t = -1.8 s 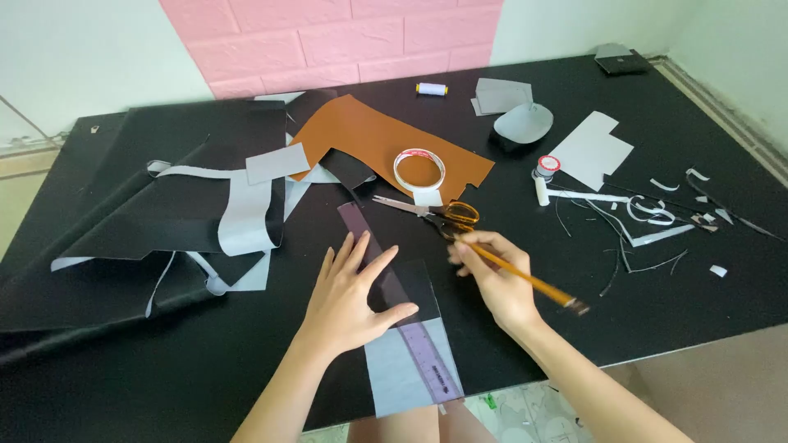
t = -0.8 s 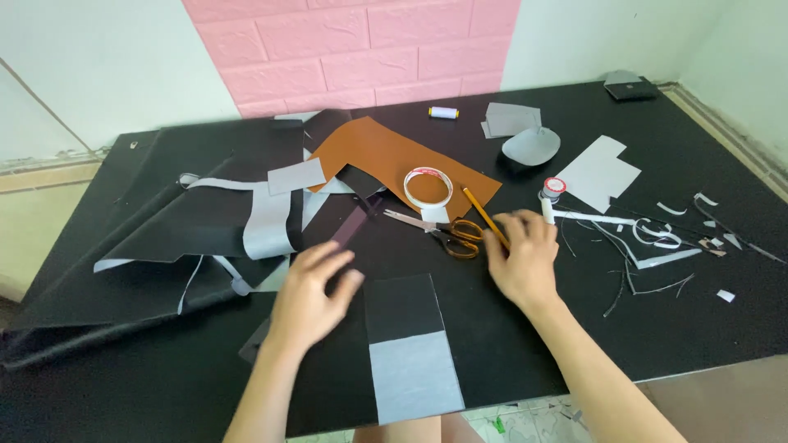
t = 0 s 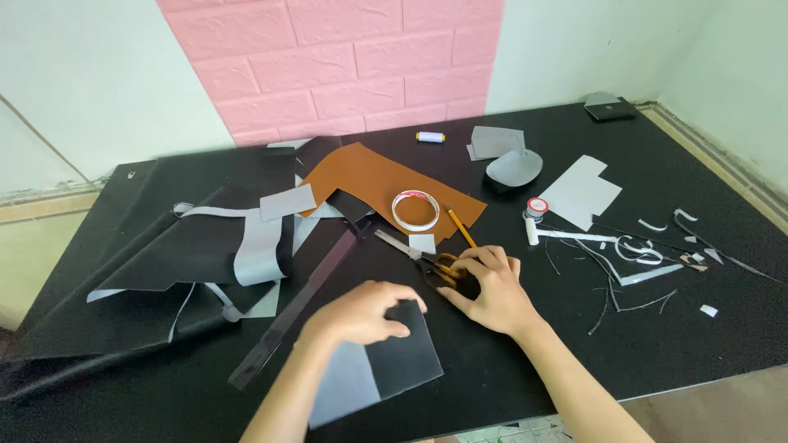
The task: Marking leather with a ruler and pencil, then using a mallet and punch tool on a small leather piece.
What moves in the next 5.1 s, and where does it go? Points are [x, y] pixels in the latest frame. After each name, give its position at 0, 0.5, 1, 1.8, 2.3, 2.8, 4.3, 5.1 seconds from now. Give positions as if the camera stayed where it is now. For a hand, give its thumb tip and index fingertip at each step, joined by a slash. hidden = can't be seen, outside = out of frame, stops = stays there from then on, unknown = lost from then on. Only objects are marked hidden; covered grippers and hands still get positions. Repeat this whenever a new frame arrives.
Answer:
translucent purple ruler: [303, 302] [303, 302] [303, 297] [445, 319] [512, 264] [503, 274] stops
black and grey rectangular leather piece: [368, 361] [413, 323] [402, 329] stops
orange-handled scissors: [425, 258] [432, 258] [437, 262] [527, 219] [490, 238] [472, 250] [462, 253] [462, 253]
metal pronged punch tool: hidden hidden hidden hidden hidden hidden [365, 251] [382, 270]
small white mallet: [565, 235] [565, 235] [565, 235] [565, 235] [565, 235] [565, 235] [564, 237] [601, 216]
left hand: [404, 329]/[425, 314] [442, 324]/[459, 296] [321, 291]/[308, 273] [449, 297]/[418, 265] [494, 269]/[485, 249] [371, 245]/[382, 240] [356, 269]/[352, 268] [348, 271]/[359, 277]
right hand: [442, 294]/[453, 269] [452, 277]/[470, 278] [454, 282]/[469, 281] [527, 234]/[530, 236] [501, 255]/[504, 251] [481, 275]/[494, 264] [553, 247]/[547, 236] [618, 198]/[616, 186]

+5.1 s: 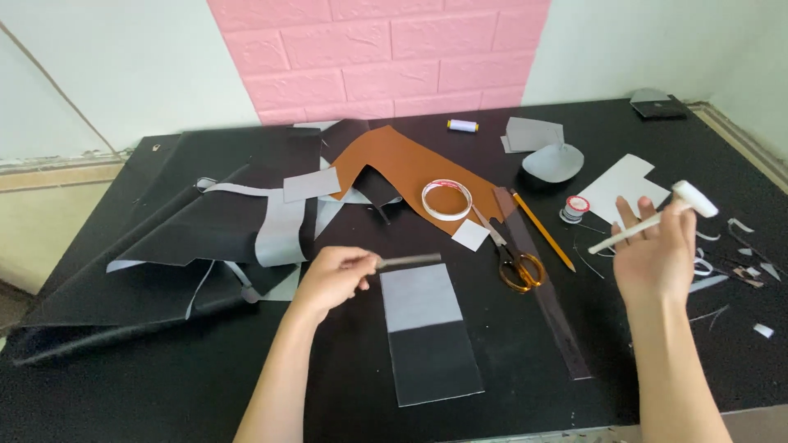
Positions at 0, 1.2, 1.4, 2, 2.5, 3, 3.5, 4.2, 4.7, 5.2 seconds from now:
black and grey rectangular leather piece: [427, 327] [427, 327] [403, 287] [413, 295] [415, 295] [409, 302] [416, 305] [416, 292] [422, 282] [418, 286]
metal pronged punch tool: [408, 262] [462, 263] [476, 254] [454, 268] [418, 246] [397, 260] [413, 244] [388, 234] [426, 277] [428, 279]
small white mallet: [654, 220] [508, 249] [518, 242] [477, 246] [473, 254] [464, 280] [474, 279] [456, 274] [459, 272] [460, 269]
left hand: [373, 260]/[383, 268] [444, 288]/[443, 276] [467, 314]/[431, 262] [450, 275]/[451, 255] [430, 266]/[425, 256] [407, 264]/[399, 267] [417, 256]/[415, 255] [401, 246]/[398, 242] [436, 287]/[434, 281] [433, 288]/[432, 281]
right hand: [678, 200]/[675, 187] [457, 248]/[460, 254] [480, 221]/[476, 247] [450, 236]/[454, 278] [458, 259]/[456, 243] [457, 282]/[436, 277] [454, 289]/[449, 302] [434, 297]/[451, 288] [440, 294]/[458, 286] [443, 283]/[458, 283]

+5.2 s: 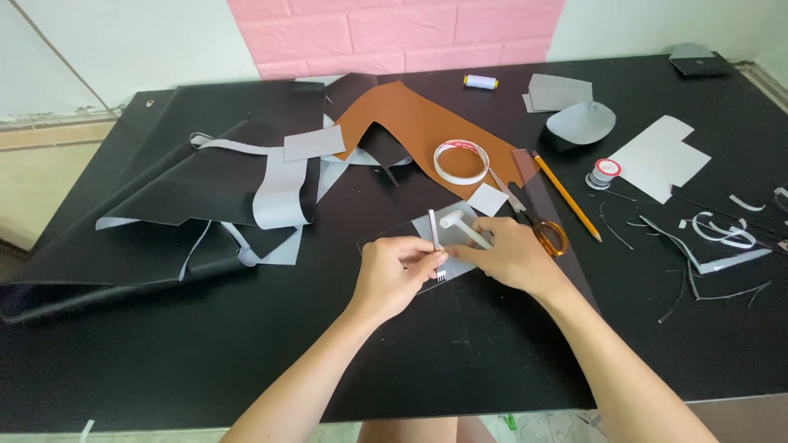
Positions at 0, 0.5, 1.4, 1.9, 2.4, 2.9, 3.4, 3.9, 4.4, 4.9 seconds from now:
metal pronged punch tool: [437, 244] [437, 246] [441, 250] [443, 252] [446, 254] stops
small white mallet: [473, 234] [474, 234] [485, 231] [512, 190] [499, 230] [502, 234] [503, 231] [503, 217] [492, 233] [502, 195]
left hand: [443, 253]/[442, 246] [444, 256]/[444, 249] [447, 261]/[448, 255] [445, 265]/[448, 259] [447, 268]/[450, 261] [453, 273]/[454, 263] [451, 273]/[452, 264] [451, 274]/[451, 262] [451, 274]/[452, 264] [447, 273]/[448, 268]
right hand: [453, 249]/[469, 250] [452, 247]/[465, 249] [477, 243]/[470, 234] [530, 226]/[515, 218] [530, 255]/[514, 249] [523, 259]/[506, 252] [523, 255]/[512, 244] [529, 236]/[509, 219] [520, 255]/[508, 238] [505, 223]/[506, 210]

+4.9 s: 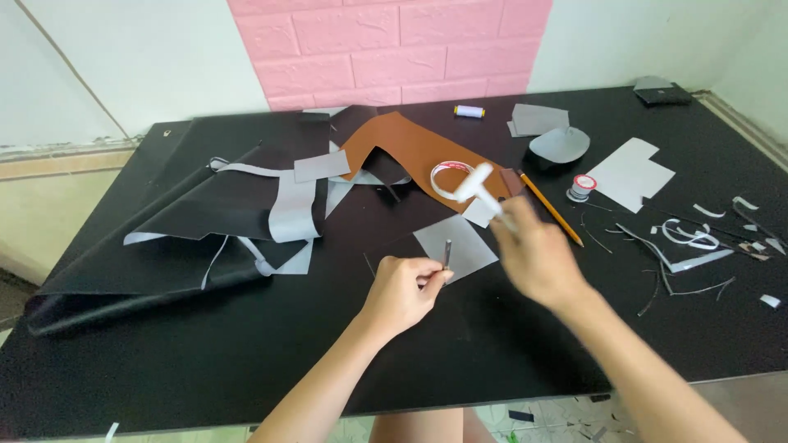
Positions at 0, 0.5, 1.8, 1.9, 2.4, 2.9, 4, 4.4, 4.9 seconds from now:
metal pronged punch tool: [447, 261] [446, 260] [442, 266] [443, 265] [426, 259] [432, 258] [439, 264] stops
small white mallet: [494, 206] [463, 223] [466, 223] [451, 231] [435, 250] [438, 250] [437, 249] [437, 248] [446, 240]
left hand: [449, 274]/[449, 270] [457, 274]/[453, 270] [446, 271]/[446, 286] [442, 273]/[444, 284] [431, 266]/[440, 260] [436, 267]/[443, 266] [442, 271]/[449, 271] [441, 271]/[448, 266] [441, 276]/[446, 275]
right hand: [498, 230]/[498, 218] [471, 235]/[468, 227] [470, 233]/[467, 228] [460, 246]/[457, 236] [438, 272]/[441, 248] [438, 268]/[441, 246] [437, 269]/[446, 252] [438, 267]/[444, 249] [454, 250]/[449, 242]

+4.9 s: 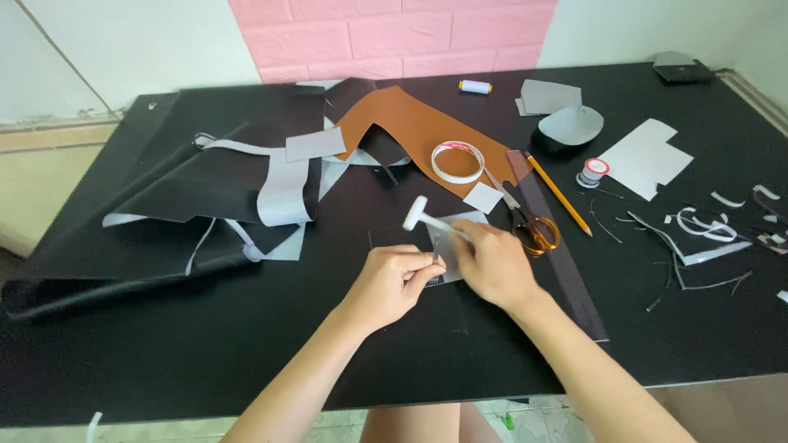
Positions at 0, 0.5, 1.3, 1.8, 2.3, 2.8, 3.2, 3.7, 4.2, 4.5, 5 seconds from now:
metal pronged punch tool: [436, 257] [435, 256] [436, 255] [434, 255] [424, 259] [440, 258] [429, 261] [425, 263] [420, 252] [430, 255] [435, 255]
small white mallet: [446, 228] [490, 221] [482, 226] [482, 227] [465, 232] [494, 204] [493, 200] [421, 239] [416, 245] stops
left hand: [439, 267]/[445, 266] [439, 264]/[446, 267] [442, 272]/[448, 264] [440, 271]/[444, 265] [434, 273]/[439, 269] [443, 274]/[446, 268] [437, 271]/[438, 280] [433, 273]/[441, 269] [426, 261]/[436, 259] [432, 260]/[436, 266] [435, 264]/[442, 261]
right hand: [453, 238]/[449, 229] [505, 234]/[489, 231] [497, 246]/[513, 256] [498, 245]/[495, 242] [482, 244]/[490, 246] [504, 225]/[514, 244] [503, 217]/[494, 213] [430, 250]/[427, 235] [427, 250]/[426, 247] [431, 254]/[432, 252] [433, 256]/[432, 253]

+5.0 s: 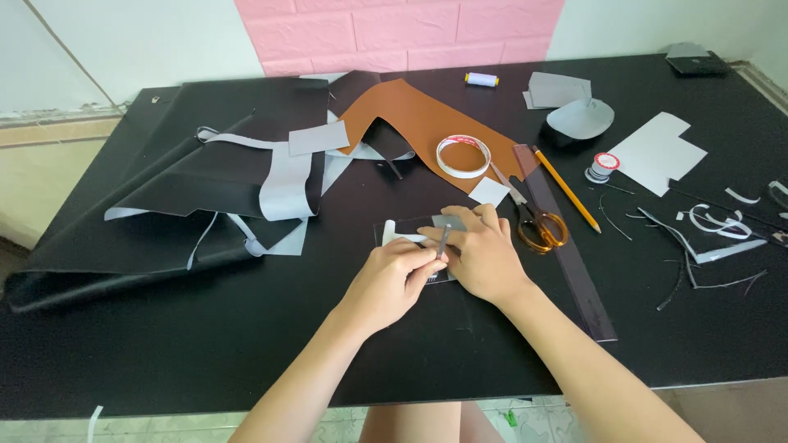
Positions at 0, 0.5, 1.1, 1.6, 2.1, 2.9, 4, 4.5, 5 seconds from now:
small white mallet: [419, 240] [424, 236] [495, 191] [472, 222] [475, 221] [458, 206] [422, 226] stops
right hand: [437, 252]/[436, 249] [442, 247]/[443, 249] [524, 214]/[507, 216] [507, 243]/[506, 243] [507, 238]/[508, 238] [478, 226]/[471, 225] [439, 238]/[441, 238] stops

